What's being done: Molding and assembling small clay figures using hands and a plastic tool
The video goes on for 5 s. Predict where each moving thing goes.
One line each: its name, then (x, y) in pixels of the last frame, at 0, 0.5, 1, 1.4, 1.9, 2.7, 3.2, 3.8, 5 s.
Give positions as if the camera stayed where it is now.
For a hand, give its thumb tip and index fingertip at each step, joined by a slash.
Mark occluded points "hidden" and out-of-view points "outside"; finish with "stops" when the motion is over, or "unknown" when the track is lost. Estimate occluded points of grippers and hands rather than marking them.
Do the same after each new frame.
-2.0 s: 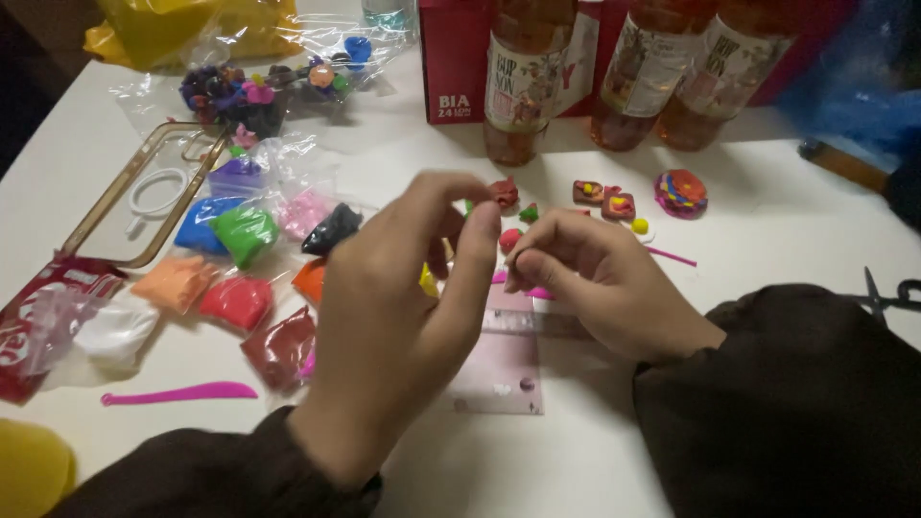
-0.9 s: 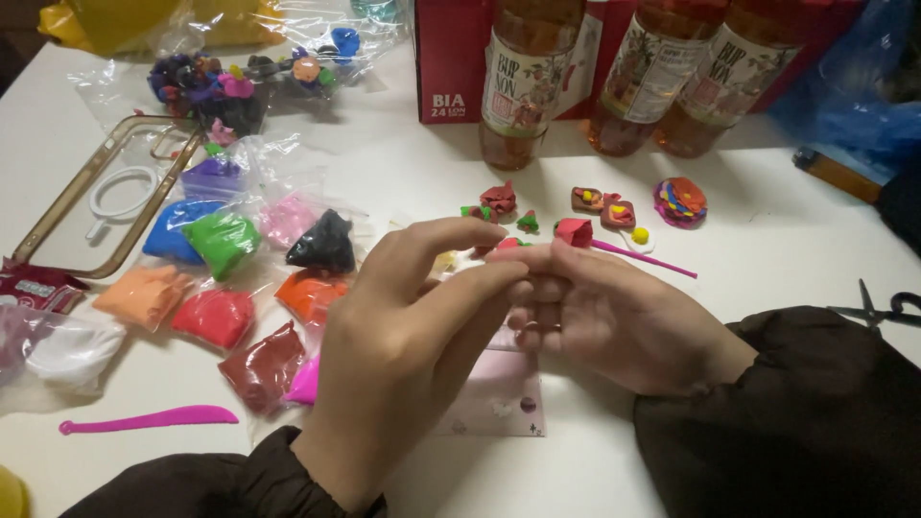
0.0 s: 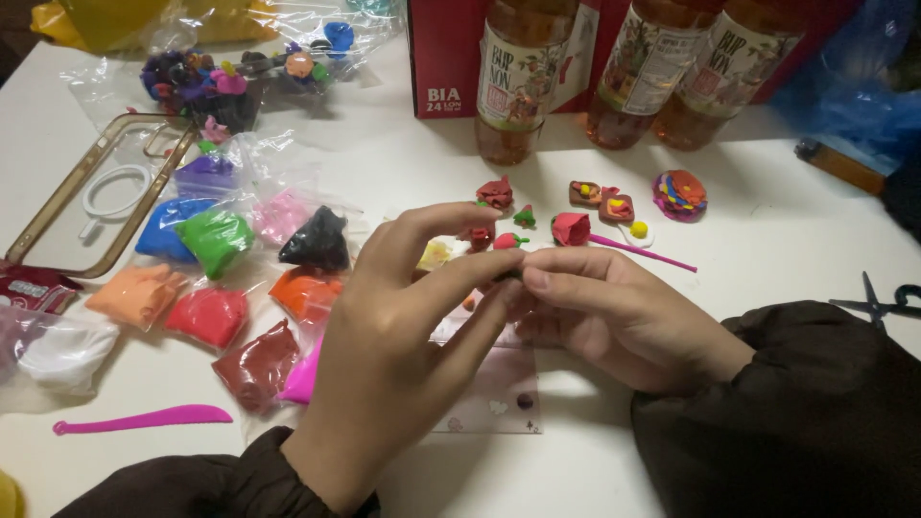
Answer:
left hand: (512, 282)/(516, 252) (503, 275)/(516, 258) (495, 269)/(510, 250) (505, 281)/(527, 250) (504, 285)/(530, 250) (492, 269)/(490, 273) (503, 276)/(494, 267) (515, 282)/(509, 258) (495, 274)/(513, 263)

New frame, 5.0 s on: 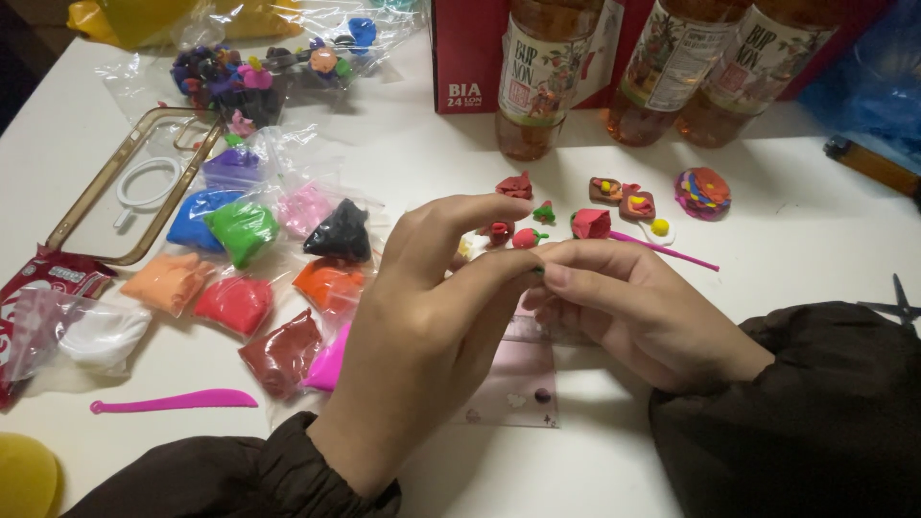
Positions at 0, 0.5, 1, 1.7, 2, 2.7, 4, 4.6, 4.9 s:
small dark green clay piece: (537, 272) (537, 273) (537, 274) (523, 284) (526, 278) (534, 266) (525, 295) (534, 268) (530, 267)
left hand: (520, 266)/(538, 255) (533, 286)/(555, 240) (540, 279)/(543, 256) (516, 260)/(528, 278) (521, 268)/(541, 280) (526, 276)/(535, 273) (509, 263)/(497, 286) (541, 289)/(547, 244) (534, 280)/(543, 244)
right hand: (553, 276)/(523, 277) (558, 264)/(533, 268) (562, 277)/(527, 297) (539, 295)/(523, 266) (537, 281)/(507, 265) (545, 274)/(513, 244) (534, 294)/(526, 298) (546, 265)/(533, 290) (547, 266)/(531, 288)

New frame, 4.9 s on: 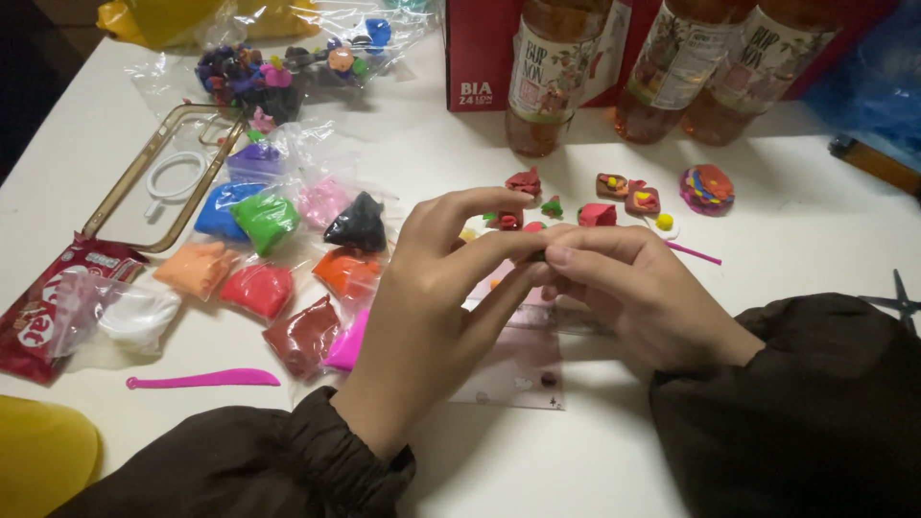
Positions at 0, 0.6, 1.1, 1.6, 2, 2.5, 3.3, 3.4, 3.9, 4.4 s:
small dark green clay piece: (540, 256) (547, 248) (560, 266) (551, 259) (543, 252) (553, 265) (549, 262) (548, 261) (545, 259) (540, 254)
left hand: (543, 266)/(552, 233) (545, 270)/(543, 260) (555, 283)/(548, 273) (536, 264)/(544, 279) (527, 257)/(539, 268) (540, 272)/(546, 257) (541, 276)/(546, 271) (542, 272)/(547, 273) (537, 268)/(542, 269) (535, 269)/(535, 263)
right hand: (555, 257)/(540, 278) (559, 259)/(539, 233) (563, 276)/(543, 261) (566, 262)/(554, 272) (562, 260)/(543, 231) (539, 277)/(537, 254) (542, 279)/(547, 265) (542, 278)/(545, 266) (549, 268)/(549, 259) (553, 259)/(548, 240)

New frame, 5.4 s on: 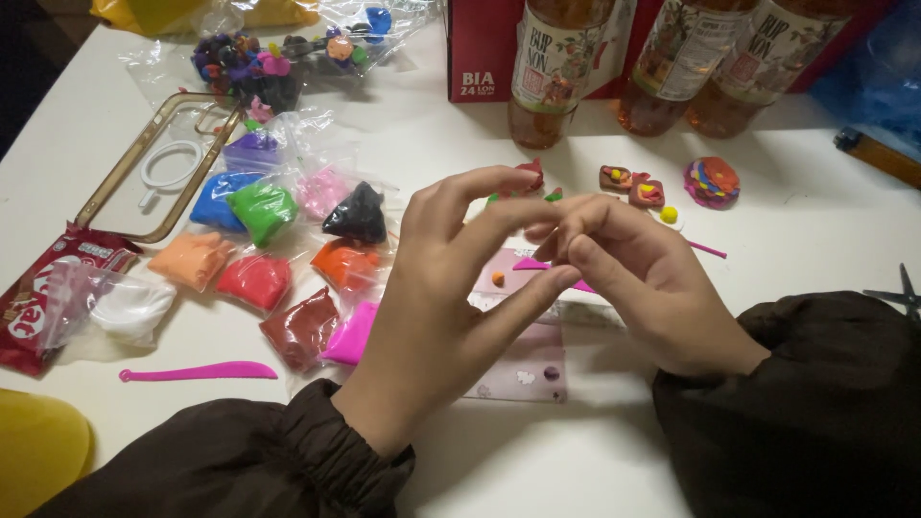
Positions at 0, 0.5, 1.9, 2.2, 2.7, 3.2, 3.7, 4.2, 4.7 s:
pink plastic sculpting tool: (593, 289) (593, 289) (593, 289) (593, 289) (595, 286) (592, 277) (621, 196) (639, 200) (650, 184)
left hand: (572, 269)/(561, 224) (563, 263)/(576, 235) (519, 220)/(524, 209) (529, 230)/(521, 210) (542, 247)/(534, 241) (524, 249)/(530, 226) (539, 250)/(537, 231) (537, 260)/(542, 234) (537, 258)/(543, 232)
right hand: (580, 244)/(564, 254) (581, 254)/(548, 263) (591, 262)/(569, 230) (593, 301)/(592, 284) (600, 301)/(601, 287) (594, 279)/(598, 283) (624, 198)/(612, 176) (614, 210)/(611, 204) (659, 187)/(669, 172)

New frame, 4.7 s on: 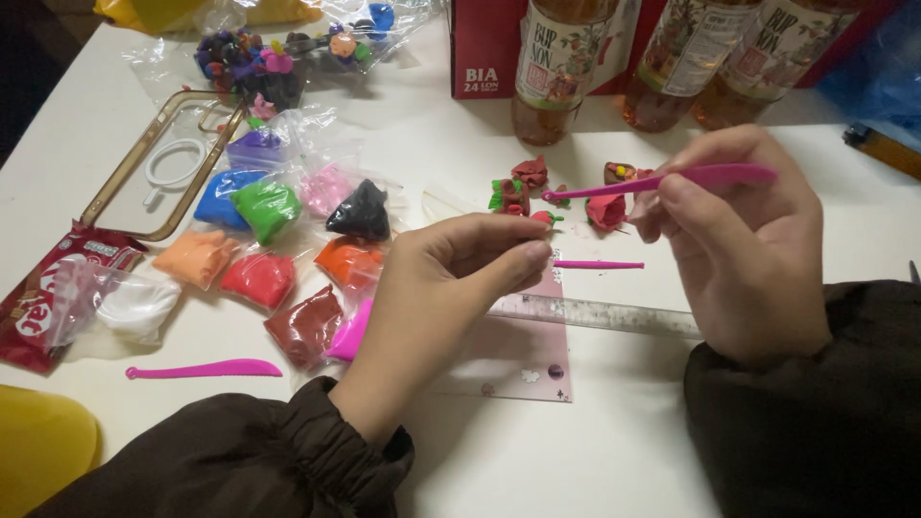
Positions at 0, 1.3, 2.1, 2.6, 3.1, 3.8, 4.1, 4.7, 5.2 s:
small dark green clay piece: hidden (530, 230) (540, 246) (553, 240) (565, 251) (559, 257) (542, 230) (547, 246) (546, 250)
pink plastic sculpting tool: (659, 183) (606, 216) (578, 235) (578, 229) (577, 243) (596, 218) (595, 225) (575, 239) (573, 240)
left hand: (541, 256)/(547, 230) (546, 248)/(537, 239) (560, 260)/(539, 255) (560, 263)/(559, 239) (568, 276)/(562, 263) (574, 272)/(542, 267) (556, 246)/(538, 252) (572, 264)/(565, 261) (574, 265)/(552, 277)
right hand: (665, 184)/(675, 169) (608, 227)/(611, 216) (595, 252)/(593, 240) (599, 230)/(586, 224) (595, 244)/(581, 234) (610, 235)/(603, 213) (606, 245)/(598, 216) (594, 248)/(587, 231) (592, 249)/(586, 232)

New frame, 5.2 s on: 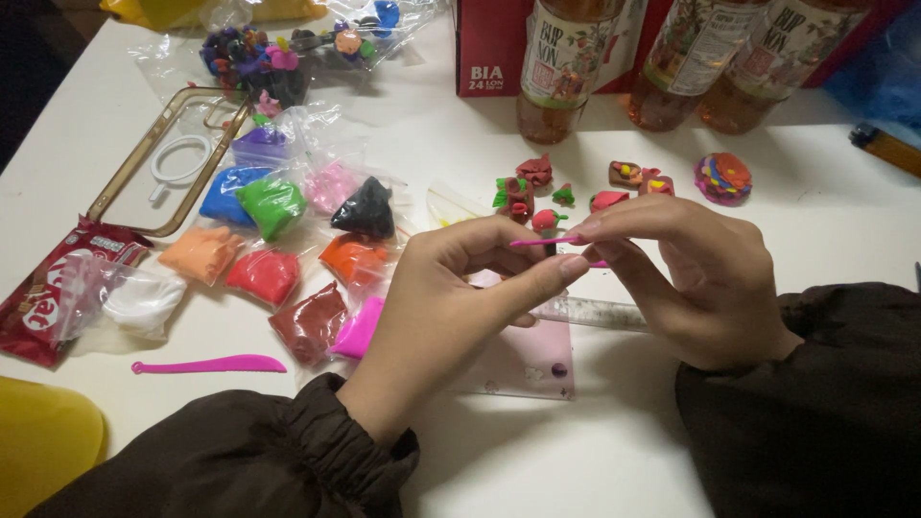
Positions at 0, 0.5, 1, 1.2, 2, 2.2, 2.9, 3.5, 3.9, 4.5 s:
small dark green clay piece: (550, 249) (549, 252) (560, 242) (570, 258) (567, 260) (566, 263) (559, 266) (565, 263) (564, 258) (560, 266)
pink plastic sculpting tool: (577, 239) (573, 239) (654, 192) (635, 227) (617, 229) (626, 238) stops
left hand: (577, 265)/(556, 276) (578, 267)/(549, 276) (576, 267)/(568, 282) (581, 280)/(571, 291) (562, 276)/(571, 291) (563, 277)/(569, 297) (550, 284)/(549, 299) (566, 276)/(557, 288) (567, 272)/(560, 275) (576, 287)/(562, 275)
right hand: (595, 249)/(589, 231) (601, 245)/(579, 231) (648, 219)/(607, 193) (587, 260)/(567, 236) (576, 259)/(568, 260) (574, 263)/(572, 264) (570, 262)/(562, 275) (572, 253)/(572, 266) stops

